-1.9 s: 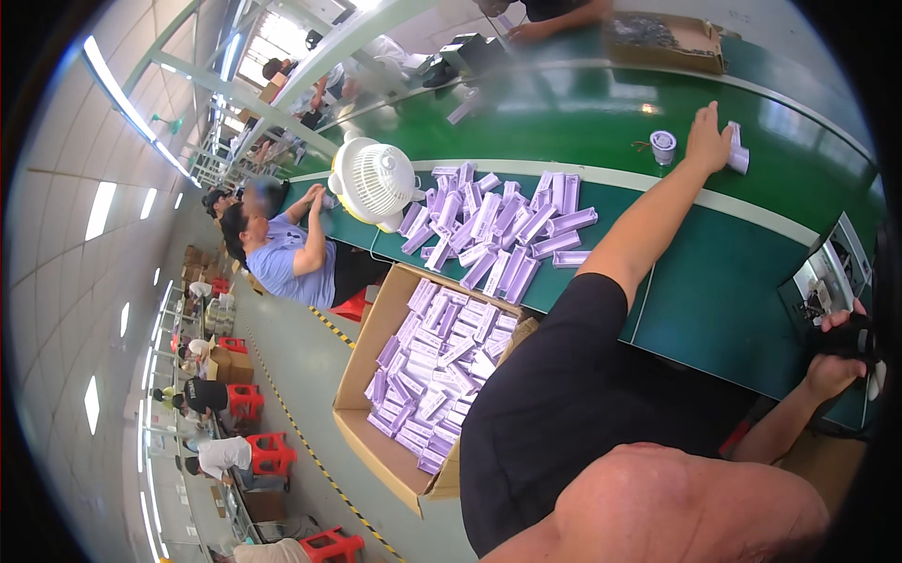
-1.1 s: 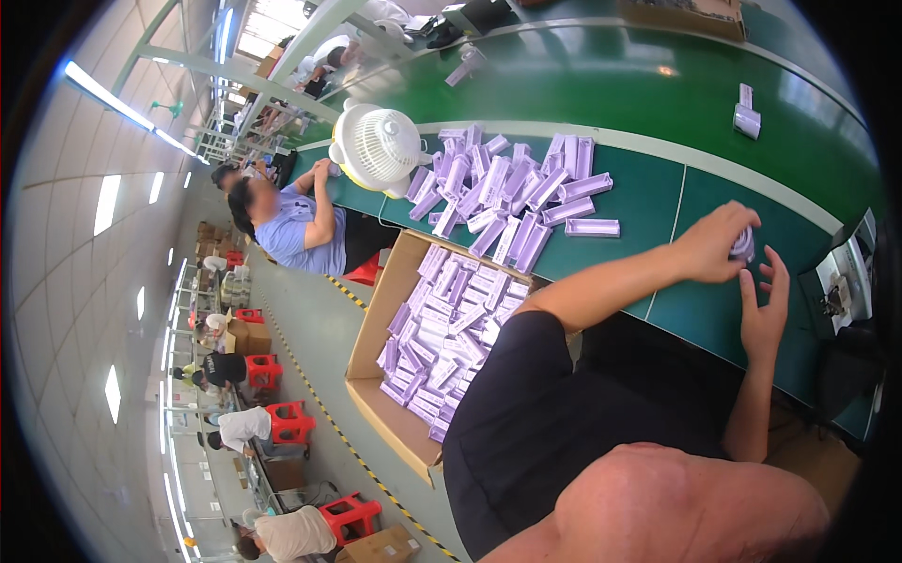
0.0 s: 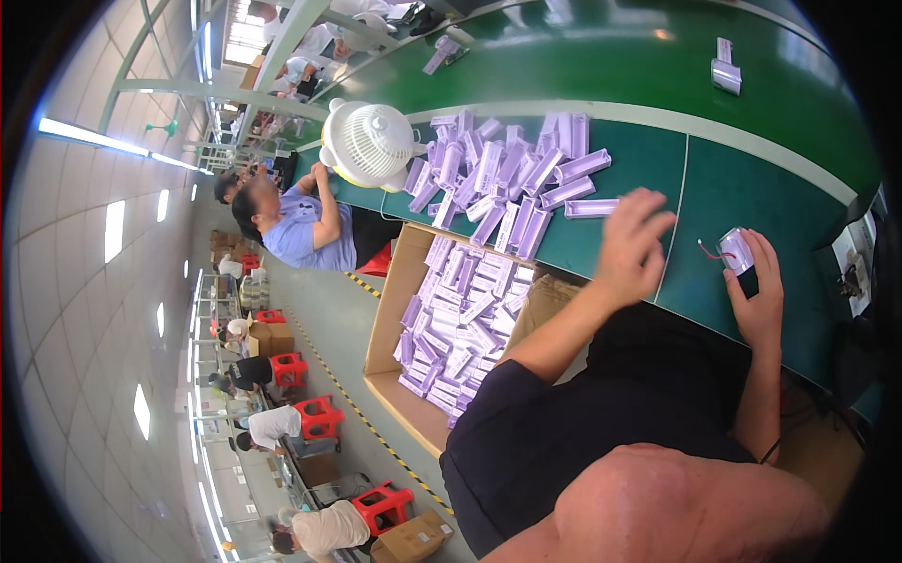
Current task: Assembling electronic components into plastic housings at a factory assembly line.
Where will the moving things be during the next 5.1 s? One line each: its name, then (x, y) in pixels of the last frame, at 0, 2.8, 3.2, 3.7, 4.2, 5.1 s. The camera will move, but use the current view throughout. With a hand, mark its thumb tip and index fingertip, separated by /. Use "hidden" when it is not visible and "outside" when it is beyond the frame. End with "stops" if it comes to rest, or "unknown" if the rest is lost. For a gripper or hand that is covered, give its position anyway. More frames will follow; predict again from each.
round purple fan head with wire: (736, 251) hidden (745, 241) (755, 234) (763, 244) (773, 251)
purple plastic handle housing: (591, 208) (652, 215) (651, 216) (661, 219) (682, 216) (721, 226)
left hand: (652, 245)/(669, 216) (631, 201)/(642, 180) (633, 202)/(638, 179) (644, 208)/(651, 190) (664, 204)/(679, 193) (718, 239)/(700, 195)

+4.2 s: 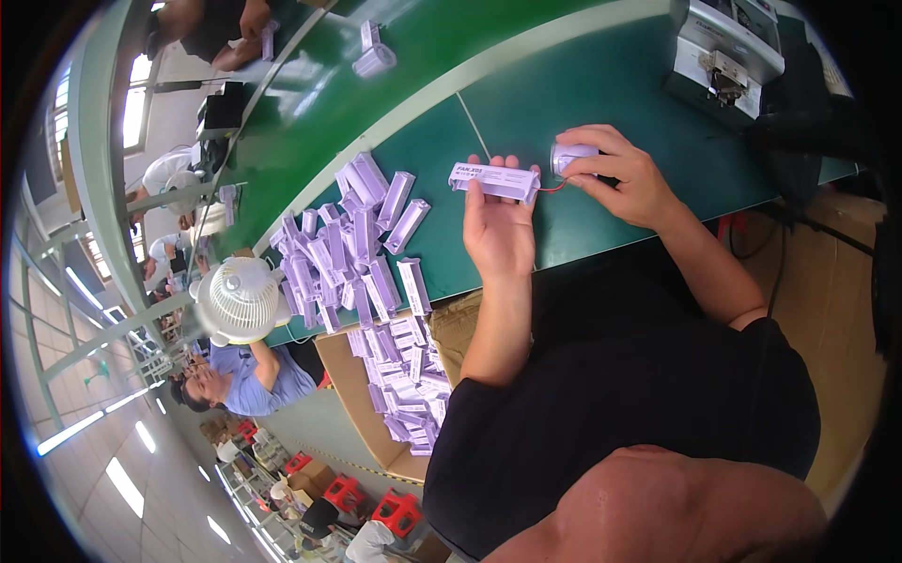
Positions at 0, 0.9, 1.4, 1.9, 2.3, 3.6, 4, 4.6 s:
round purple fan head with wire: (574, 160) (579, 159) (579, 159) (594, 151) (593, 145) (585, 161) (585, 166) (575, 165)
purple plastic handle housing: (493, 182) (529, 165) (541, 162) (584, 143) (594, 132) (591, 126) (586, 133) (570, 129)
black electric screwdriver: (803, 138) (803, 138) (803, 138) hidden hidden (803, 65) hidden (787, 65)
left hand: (469, 186)/(479, 160) (540, 177)/(490, 152) (561, 175)/(513, 138) (583, 170)/(575, 131) (591, 158)/(584, 119) (569, 111)/(596, 106) (574, 119)/(600, 103) (559, 117)/(587, 100)
right hand: (580, 178)/(572, 169) (583, 178)/(573, 136) (582, 178)/(572, 132) (591, 163)/(588, 113) (595, 156)/(594, 108) (782, 78)/(753, 27) unknown

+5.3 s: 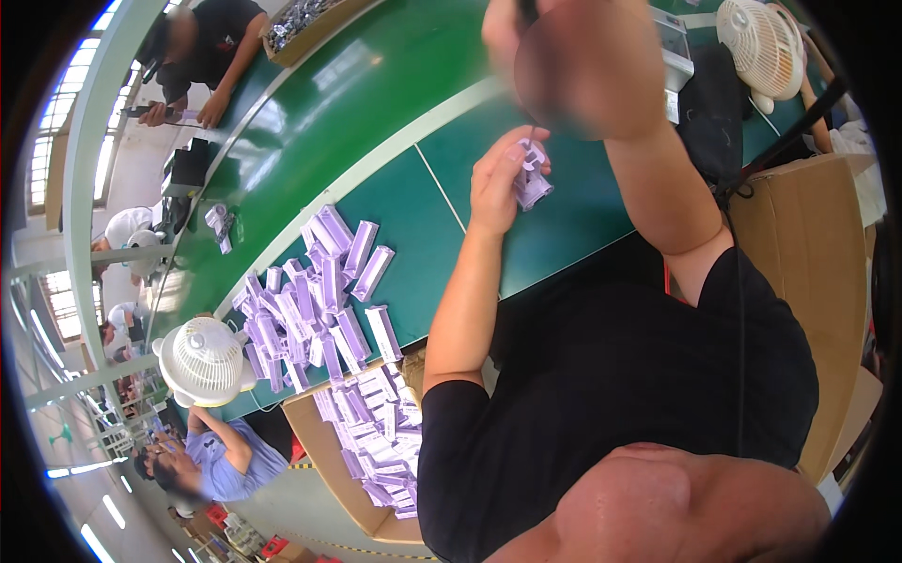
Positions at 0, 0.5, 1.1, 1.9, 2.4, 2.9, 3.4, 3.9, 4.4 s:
round purple fan head with wire: (533, 189) (546, 167) (370, 383) (376, 515) (337, 510) (359, 92) (274, 166) stops
purple plastic handle housing: (531, 156) (543, 144) (356, 363) (355, 491) (292, 376) (327, 80) (262, 144) stops
black electric screwdriver: (543, 35) (527, 26) (536, 46) (691, 77) (716, 85) (716, 133) stops
left hand: (516, 146)/(541, 133) (511, 149)/(532, 143) (526, 142)/(545, 142) (530, 135)/(540, 127) (485, 78)/(480, 75) (388, 48)/(349, 38) (455, 115)/(445, 103) (369, 169)/(333, 178) (378, 173)/(336, 175)
right hand: outside (501, 84)/(474, 35) (551, 74)/(483, 40) (725, 48)/(701, 50) (698, 71)/(713, 60) (593, 140)/(592, 123) (465, 113)/(463, 106) (473, 121)/(469, 116) (473, 120)/(470, 117)

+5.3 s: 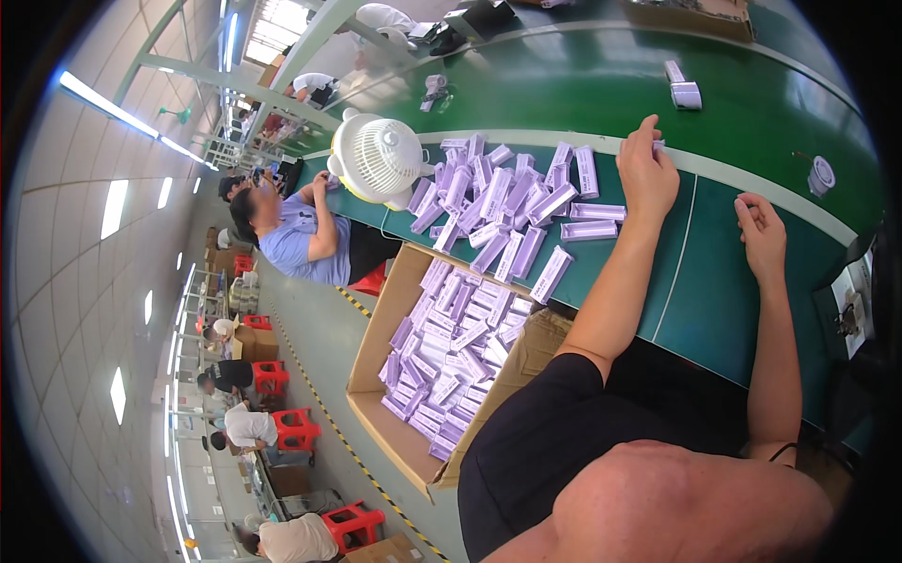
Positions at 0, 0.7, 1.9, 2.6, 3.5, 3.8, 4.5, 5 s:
purple plastic handle housing: (657, 146) (713, 180) (724, 177) (739, 181) (698, 154) (710, 157) (718, 266) (739, 277)
round purple fan head with wire: (820, 176) (820, 176) (820, 176) (820, 176) (800, 174) (813, 281) (822, 330) (822, 332)
left hand: (655, 152)/(651, 118) (703, 164)/(698, 145) (707, 167)/(702, 146) (728, 195)/(716, 154) (702, 157)/(674, 132) (709, 158)/(675, 128) (707, 263)/(690, 232) (728, 286)/(701, 226)
right hand: (739, 202)/(739, 197) (723, 223)/(730, 191) (736, 211)/(745, 183) (754, 201)/(765, 178) (759, 166)/(777, 144) (748, 290)/(767, 259) (748, 315)/(752, 302) (748, 314)/(752, 305)

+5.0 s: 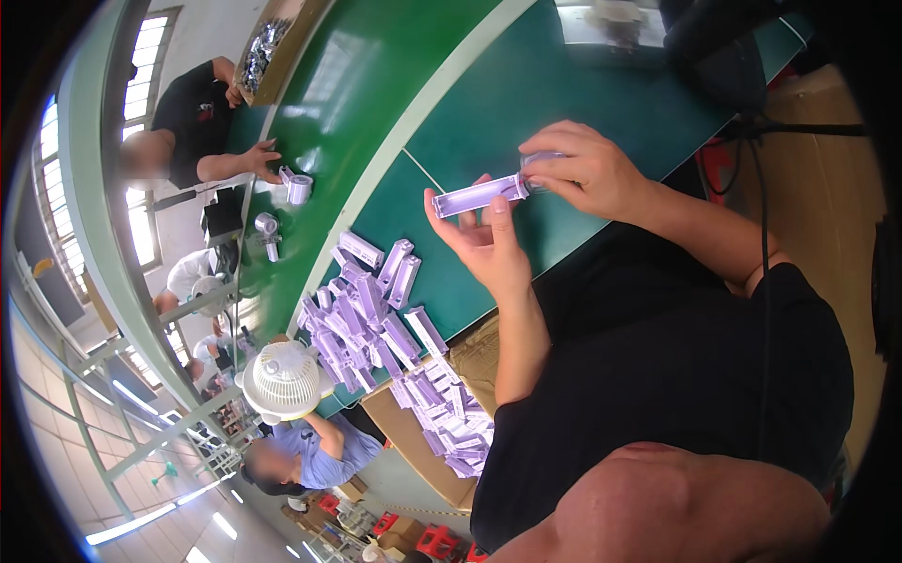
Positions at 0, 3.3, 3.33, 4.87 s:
black electric screwdriver: (719, 25) (393, 120) (397, 117) hidden
purple plastic handle housing: (479, 196) (514, 194) (515, 195) (366, 230)
round purple fan head with wire: (543, 167) (545, 201) (545, 201) (449, 191)
left hand: (497, 197)/(432, 191) (526, 150)/(551, 138) (526, 151)/(551, 140) (414, 135)/(415, 130)
right hand: (542, 179)/(536, 170) (371, 185)/(341, 98) (375, 184)/(344, 100) unknown

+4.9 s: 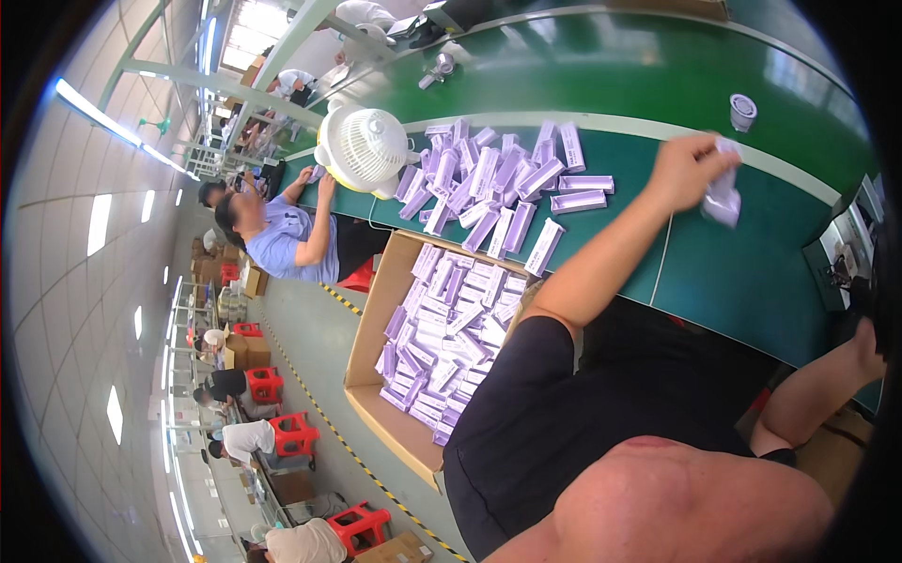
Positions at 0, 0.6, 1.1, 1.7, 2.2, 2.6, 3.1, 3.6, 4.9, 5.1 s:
black electric screwdriver: hidden (865, 308) (858, 324) (851, 341) stops
purple plastic handle housing: (724, 162) (647, 47) (674, 53) stops
round purple fan head with wire: (722, 205) (695, 131) (666, 74) stops
round purple fan head with wire: (741, 113) (741, 113) (720, 102) (743, 249) (728, 269) (725, 270) (727, 271) (726, 269) (700, 270) (710, 265)
purple plastic handle housing: (578, 201) (578, 201) (578, 201) (578, 201) (593, 200) (595, 206) (652, 233) (673, 216) (652, 216) (665, 218)
left hand: (730, 157)/(727, 154) (664, 49)/(631, 31) (725, 124)/(707, 95) (731, 265)/(750, 242) (603, 217)/(594, 185) (596, 217)/(601, 196) (656, 220)/(644, 192) (653, 192)/(662, 186) (642, 214)/(640, 190) (654, 221)/(650, 192)

